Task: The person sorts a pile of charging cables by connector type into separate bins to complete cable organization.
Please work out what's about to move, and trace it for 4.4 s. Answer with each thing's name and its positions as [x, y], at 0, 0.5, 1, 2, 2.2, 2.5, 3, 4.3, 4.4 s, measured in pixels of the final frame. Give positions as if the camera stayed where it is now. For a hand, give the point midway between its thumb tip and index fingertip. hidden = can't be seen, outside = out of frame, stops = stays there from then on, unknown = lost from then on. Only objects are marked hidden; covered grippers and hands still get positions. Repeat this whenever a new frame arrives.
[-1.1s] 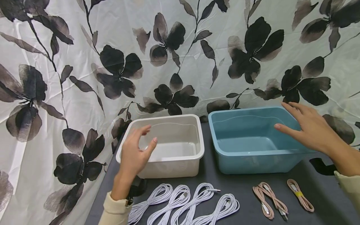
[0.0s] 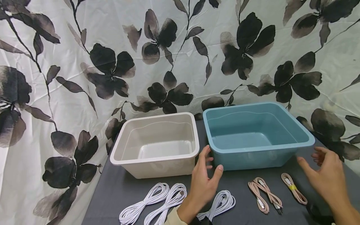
pink coiled cable with yellow tie: [294, 188] [294, 188] [293, 188] [292, 182] [293, 179] [296, 171] [298, 156] [275, 130] [273, 129]
left hand: [219, 155] [218, 142] stops
right hand: [314, 153] [295, 174] [291, 185] [297, 181] [297, 177] [301, 169] [302, 153] [275, 123] [273, 122]

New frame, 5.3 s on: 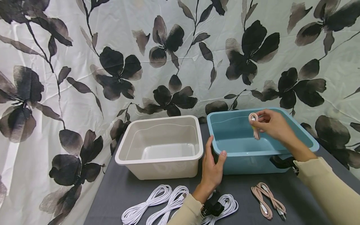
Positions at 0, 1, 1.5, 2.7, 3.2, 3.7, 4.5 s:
pink coiled cable with yellow tie: [255, 126] [246, 117] [233, 118] [228, 134] [225, 147] stops
right hand: [256, 119] [247, 109] [236, 114] [233, 127] [234, 120] [260, 119] [291, 170]

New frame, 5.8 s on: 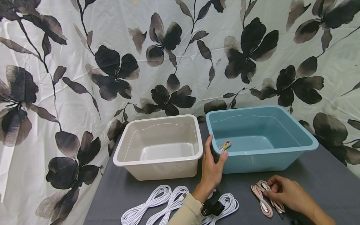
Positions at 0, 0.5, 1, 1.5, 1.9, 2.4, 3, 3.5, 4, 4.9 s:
pink coiled cable: [272, 197] [271, 194] [271, 190] [272, 182] [274, 177] [274, 172] [275, 158] [269, 135] [260, 119] [244, 109]
right hand: [270, 189] [272, 189] [274, 183] [275, 175] [277, 171] [276, 166] [278, 153] [274, 131] [264, 113] [245, 104]

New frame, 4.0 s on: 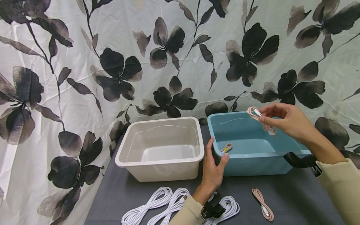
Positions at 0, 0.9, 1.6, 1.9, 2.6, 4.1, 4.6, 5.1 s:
pink coiled cable: [262, 121] [245, 111] [240, 118] [240, 123] [241, 132] [243, 151] stops
right hand: [265, 115] [247, 106] [241, 115] [241, 121] [241, 131] [287, 118] [308, 162] [290, 181]

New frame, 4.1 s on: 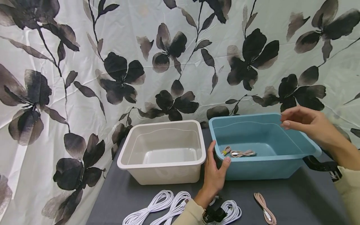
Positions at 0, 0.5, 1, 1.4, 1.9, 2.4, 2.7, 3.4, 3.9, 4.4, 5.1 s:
pink coiled cable: [265, 209] [265, 209] [265, 209] [265, 209] [265, 209] [263, 208] [263, 208] [264, 203] [268, 193] [270, 189] [278, 178]
right hand: [287, 121] [308, 164] [291, 184] [278, 189] [268, 197] [265, 201] [264, 205] [267, 201] [271, 189] [274, 185] [282, 176]

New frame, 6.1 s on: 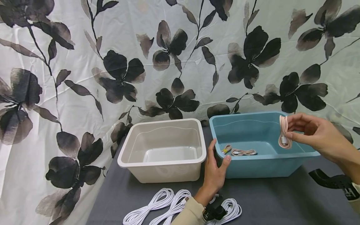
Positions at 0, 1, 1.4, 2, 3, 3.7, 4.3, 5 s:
pink coiled cable: [285, 133] [257, 107] [248, 112] [241, 122] [233, 152] stops
left hand: [226, 148] [225, 147] [225, 147] [225, 145] [223, 151] [223, 148] [221, 158] [144, 152]
right hand: [290, 130] [264, 105] [253, 110] [244, 121] [248, 137] [247, 126] [250, 146] [229, 208]

